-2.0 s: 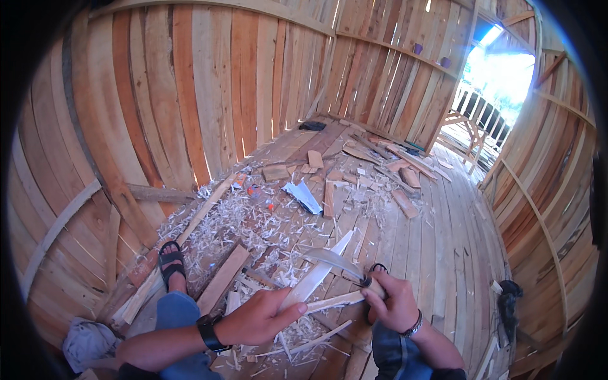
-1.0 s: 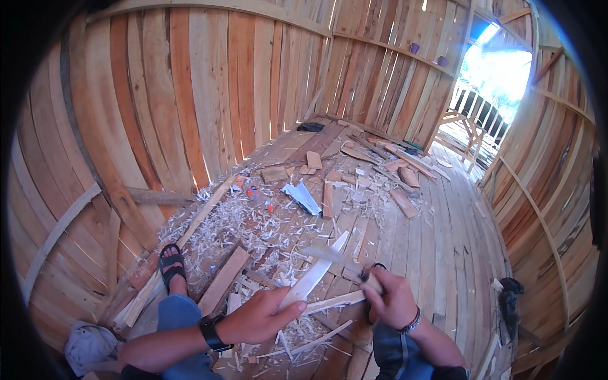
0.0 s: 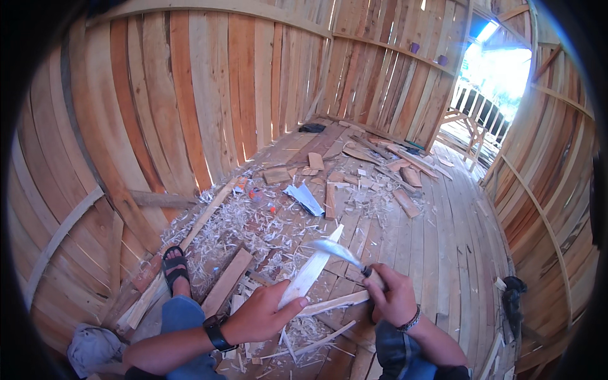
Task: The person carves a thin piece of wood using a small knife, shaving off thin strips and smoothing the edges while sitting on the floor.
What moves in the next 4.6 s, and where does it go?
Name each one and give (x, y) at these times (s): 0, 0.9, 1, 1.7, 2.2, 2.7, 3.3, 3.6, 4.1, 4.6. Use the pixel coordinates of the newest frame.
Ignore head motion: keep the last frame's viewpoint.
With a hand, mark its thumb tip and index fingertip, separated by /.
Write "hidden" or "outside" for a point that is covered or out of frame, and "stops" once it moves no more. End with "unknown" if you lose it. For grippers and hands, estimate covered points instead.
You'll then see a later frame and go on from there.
curved knife with wooden handle: (351, 257) (335, 275) (351, 253) (348, 261) (345, 264) (343, 265) (329, 278) (338, 267) (334, 268) (326, 278)
right hand: (362, 288)/(369, 275) (359, 287)/(367, 277) (362, 284)/(370, 273) (359, 281)/(369, 273) (358, 285)/(367, 276) (356, 290)/(365, 280) (352, 294)/(363, 285) (353, 291)/(366, 284) (345, 296)/(361, 289) (341, 295)/(355, 290)

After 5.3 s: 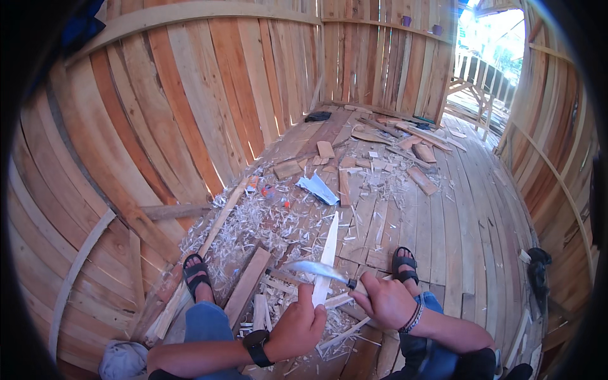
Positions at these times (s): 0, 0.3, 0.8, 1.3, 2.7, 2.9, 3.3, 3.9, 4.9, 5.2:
curved knife with wooden handle: (333, 275) (337, 266) (343, 253) (344, 257) (345, 257) (347, 250) (333, 272) (344, 258) (336, 267) (347, 252)
left hand: (321, 306)/(314, 293) (320, 305)/(311, 288) (318, 302)/(310, 287) (316, 306)/(309, 292) (317, 307)/(309, 296) (316, 306)/(308, 294) (316, 307)/(307, 296) (316, 306)/(308, 297) (312, 297)/(306, 290) (315, 299)/(310, 293)
right hand: (356, 285)/(373, 278) (356, 282)/(373, 274) (355, 285)/(371, 278) (355, 284)/(371, 277) (356, 280)/(371, 274) (358, 278)/(372, 272) (355, 284)/(371, 277) (355, 282)/(371, 276) (354, 282)/(370, 276) (362, 271)/(377, 267)

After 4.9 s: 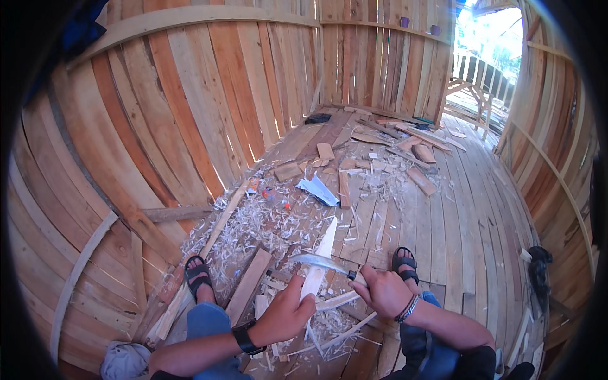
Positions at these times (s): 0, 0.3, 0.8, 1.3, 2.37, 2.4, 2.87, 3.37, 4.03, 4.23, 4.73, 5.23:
curved knife with wooden handle: (335, 267) (347, 253) (339, 259) (347, 252) (344, 252) (344, 253) (342, 254) (334, 266) (397, 217) (403, 218) (387, 226) (344, 258)
thin pale tapered piece of wood: (316, 270) (316, 268) (317, 268) (318, 269) (319, 271) (318, 271) (320, 273) (319, 279) (334, 283) (342, 288) (338, 304) (331, 317)
left hand: (312, 297)/(306, 290) (315, 298)/(310, 293) (313, 296)/(307, 289) (313, 299)/(307, 291) (313, 301)/(305, 292) (312, 300)/(304, 292) (316, 299)/(307, 291) (314, 302)/(305, 294) (322, 314)/(315, 303) (325, 320)/(320, 308) (324, 322)/(319, 316) (326, 319)/(324, 311)
right hand: (354, 282)/(369, 276) (361, 271)/(376, 267) (353, 281)/(368, 275) (358, 278)/(373, 272) (354, 277)/(368, 272) (354, 277)/(368, 272) (355, 271)/(370, 268) (355, 273)/(369, 269) (379, 251)/(390, 256) (377, 256)/(392, 256) (365, 266)/(378, 267) (340, 297)/(344, 293)

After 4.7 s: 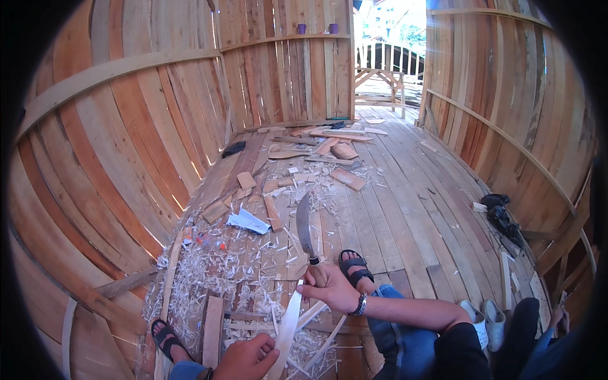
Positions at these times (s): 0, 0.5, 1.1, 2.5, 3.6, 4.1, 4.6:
curved knife with wooden handle: (307, 244) (275, 288) (273, 293) (300, 263) (285, 278) (283, 280) (280, 288)
thin pale tapered piece of wood: (286, 332) (285, 347) (282, 349) (289, 341) (276, 336) (272, 336) (265, 329)
left hand: (280, 353)/(274, 348) (280, 350)/(277, 343) (282, 351)/(277, 346) (288, 356)/(280, 351) (283, 353)/(282, 345) (282, 354)/(279, 344) (273, 345)/(272, 335)
right hand: (299, 289)/(313, 286) (285, 326)/(288, 320) (287, 330)/(295, 322) (296, 306)/(309, 302) (289, 321)/(297, 313) (289, 323)/(295, 316) (289, 328)/(293, 321)

